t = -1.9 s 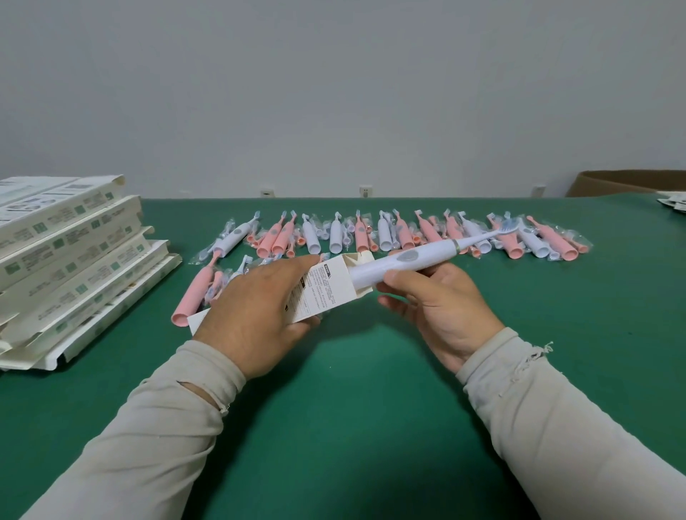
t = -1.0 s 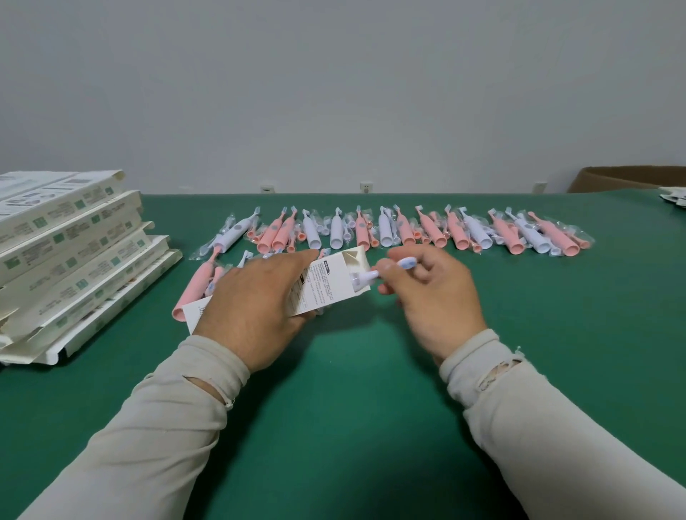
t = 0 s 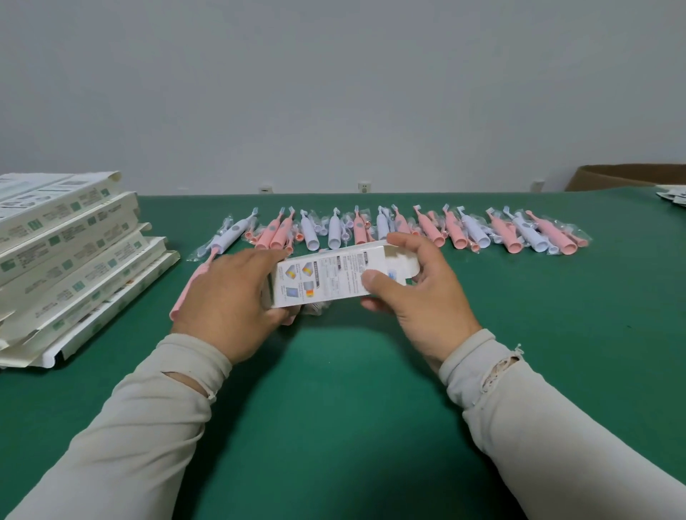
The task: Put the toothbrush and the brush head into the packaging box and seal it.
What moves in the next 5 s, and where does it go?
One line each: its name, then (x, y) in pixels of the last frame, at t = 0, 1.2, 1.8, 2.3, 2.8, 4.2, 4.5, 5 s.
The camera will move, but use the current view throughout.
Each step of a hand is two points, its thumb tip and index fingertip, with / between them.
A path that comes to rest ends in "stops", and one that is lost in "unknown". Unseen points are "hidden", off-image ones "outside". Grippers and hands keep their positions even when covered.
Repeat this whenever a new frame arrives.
wrapped white brush head: hidden (425, 308) (439, 305) (426, 241) (395, 262) (403, 262) (411, 261) hidden
left hand: (295, 304)/(288, 253) (283, 301)/(280, 258) (282, 295)/(274, 248) (283, 296)/(274, 246) (289, 298)/(281, 251) (291, 299)/(283, 253) (299, 306)/(291, 257) (303, 303)/(294, 256)
right hand: (363, 276)/(382, 239) (405, 258)/(395, 253) (436, 301)/(448, 278) (415, 247)/(415, 253) (393, 266)/(377, 250) (409, 267)/(397, 263) (399, 258)/(404, 250) (395, 259)/(404, 256)

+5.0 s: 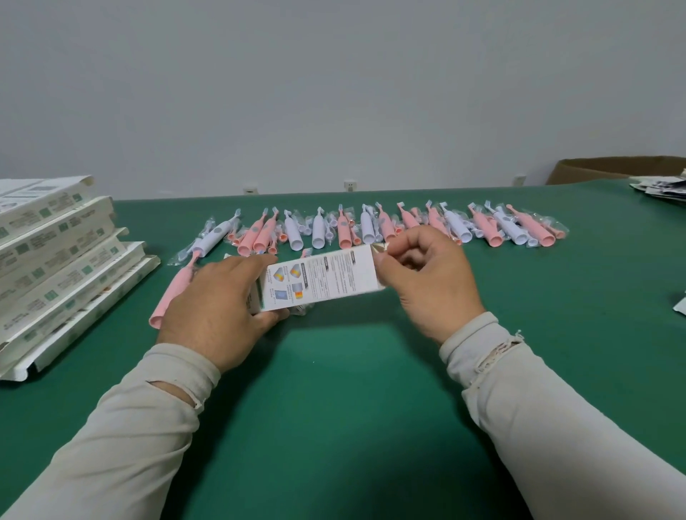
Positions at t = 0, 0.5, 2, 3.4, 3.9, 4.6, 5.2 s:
white toothbrush packaging box: (300, 281) (284, 270) (297, 284) (294, 276) (296, 271) (297, 275) (345, 251)
left hand: (286, 304)/(276, 257) (269, 296)/(257, 252) (285, 306)/(273, 258) (283, 303)/(271, 255) (282, 298)/(269, 253) (286, 299)/(272, 253) (318, 309)/(303, 257)
right hand: (376, 257)/(384, 254) (384, 291)/(380, 282) (377, 263)/(377, 260) (375, 263)/(363, 236) (387, 248)/(396, 228) (375, 256)/(374, 246) (365, 257)/(365, 257)

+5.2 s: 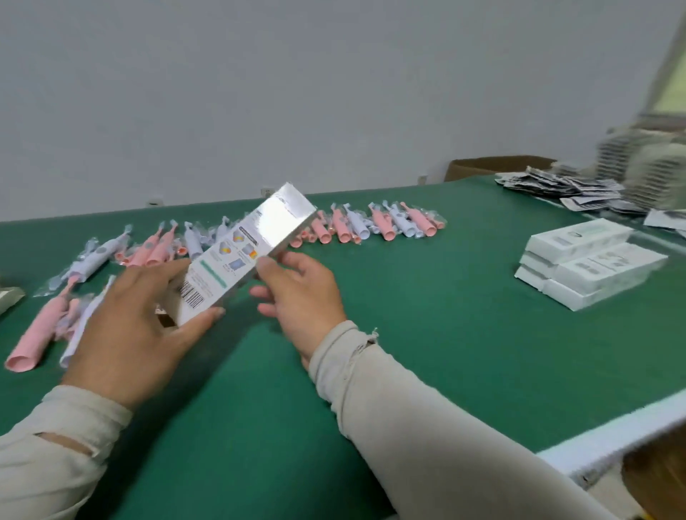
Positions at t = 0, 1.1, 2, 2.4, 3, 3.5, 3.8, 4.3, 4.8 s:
white toothbrush packaging box: (238, 255) (624, 253) hidden hidden hidden hidden hidden hidden hidden
white toothbrush packaging box: outside outside outside outside (215, 227) (163, 279) (101, 284) (134, 271) (135, 274)
left hand: (215, 316)/(195, 265) (326, 342)/(334, 325) outside outside (143, 311)/(140, 320) (163, 238)/(204, 260) (80, 236)/(151, 250) (165, 254)/(188, 249) (149, 243)/(169, 236)
right hand: (258, 259)/(260, 259) (619, 256)/(622, 261) (183, 333)/(180, 341) (189, 330)/(187, 341) (161, 258)/(140, 265) (194, 276)/(167, 290) (166, 300)/(184, 322) (178, 310)/(194, 318) (185, 308)/(182, 291)

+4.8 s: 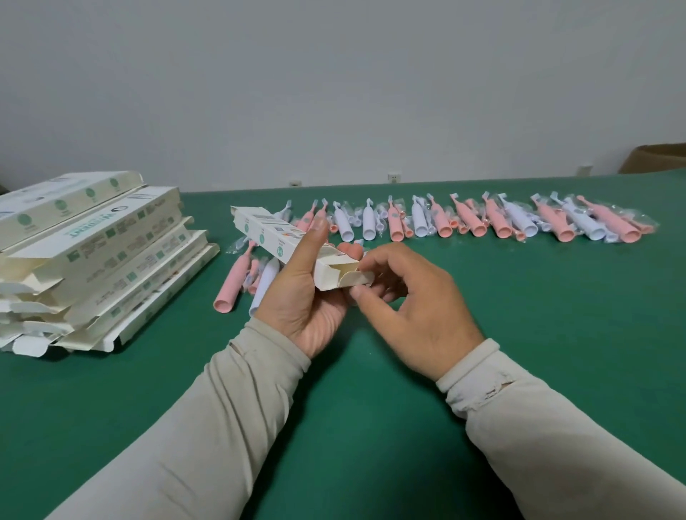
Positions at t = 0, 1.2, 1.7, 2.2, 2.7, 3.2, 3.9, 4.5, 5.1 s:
white toothbrush packaging box: (295, 247) (370, 243) (297, 199) (287, 210) (318, 224) (337, 259) (351, 273) (339, 261) (339, 274)
pink electric toothbrush: (338, 280) (338, 280) (338, 280) (338, 283) (424, 297) (426, 299) (460, 254) (462, 267) (475, 276)
left hand: (332, 219)/(339, 214) (347, 292)/(328, 239) (309, 239)/(272, 223) (293, 244)/(259, 233) (323, 257)/(285, 230) (326, 281)/(303, 251) (325, 297)/(326, 245) (337, 293)/(326, 247) (316, 298)/(320, 241)
right hand: (356, 287)/(358, 269) (423, 217)/(414, 221) (412, 268)/(406, 252) (349, 306)/(318, 299) (405, 310)/(384, 303) (433, 297)/(404, 286) (444, 249)/(438, 231) (442, 266)/(430, 222) (439, 278)/(446, 261)

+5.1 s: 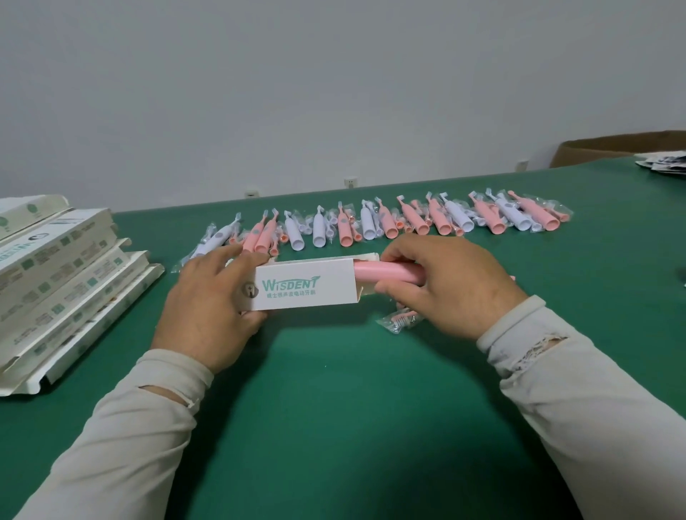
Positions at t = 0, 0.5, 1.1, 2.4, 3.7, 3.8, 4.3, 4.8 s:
white toothbrush packaging box: (284, 285) (282, 286) (269, 272) (289, 276) (292, 271) (293, 273) (298, 276) (302, 282)
pink electric toothbrush: (413, 274) (407, 281) (371, 254) (361, 263) hidden hidden hidden hidden
wrapped pink brush head: (400, 319) (400, 319) (400, 319) (400, 319) (396, 328) (382, 336) (401, 240) (394, 251)
left hand: (264, 311)/(262, 254) (259, 312)/(259, 255) (263, 301)/(247, 255) (281, 302)/(267, 259) (276, 297)/(259, 259) (277, 297)/(261, 260) (273, 303)/(261, 258) (280, 307)/(274, 264)
right hand: (375, 280)/(382, 263) (399, 286)/(371, 267) (400, 247)/(408, 238) (379, 262)/(368, 257) (391, 326)/(395, 323) (382, 332)/(382, 329) (392, 237)/(392, 217) (393, 240)/(392, 235)

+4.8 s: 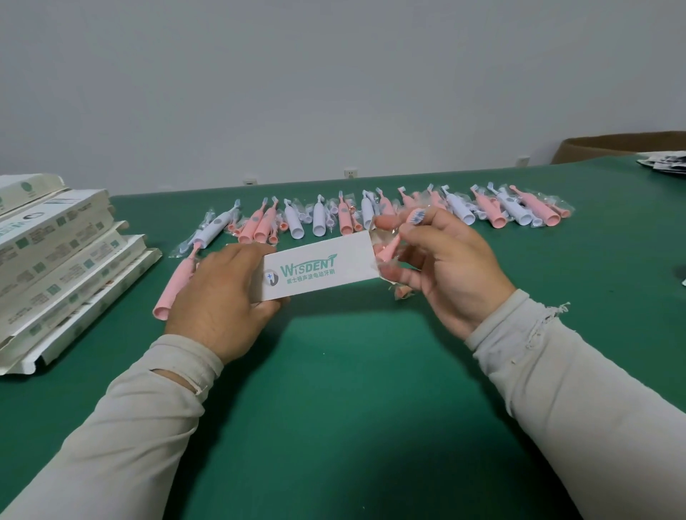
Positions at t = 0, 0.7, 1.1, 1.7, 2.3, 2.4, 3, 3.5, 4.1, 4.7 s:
wrapped pink brush head: (405, 289) (405, 289) (405, 289) (405, 289) (414, 288) (415, 288) (388, 239) (400, 261) (382, 250) hidden
right hand: (396, 229)/(395, 223) (395, 229)/(421, 211) (394, 237)/(410, 235) (382, 245)/(369, 257) (426, 280)/(413, 274) (420, 286)/(420, 293) (389, 244)/(377, 242) (380, 254)/(374, 254) (382, 250)/(388, 248) (407, 252)/(396, 232)

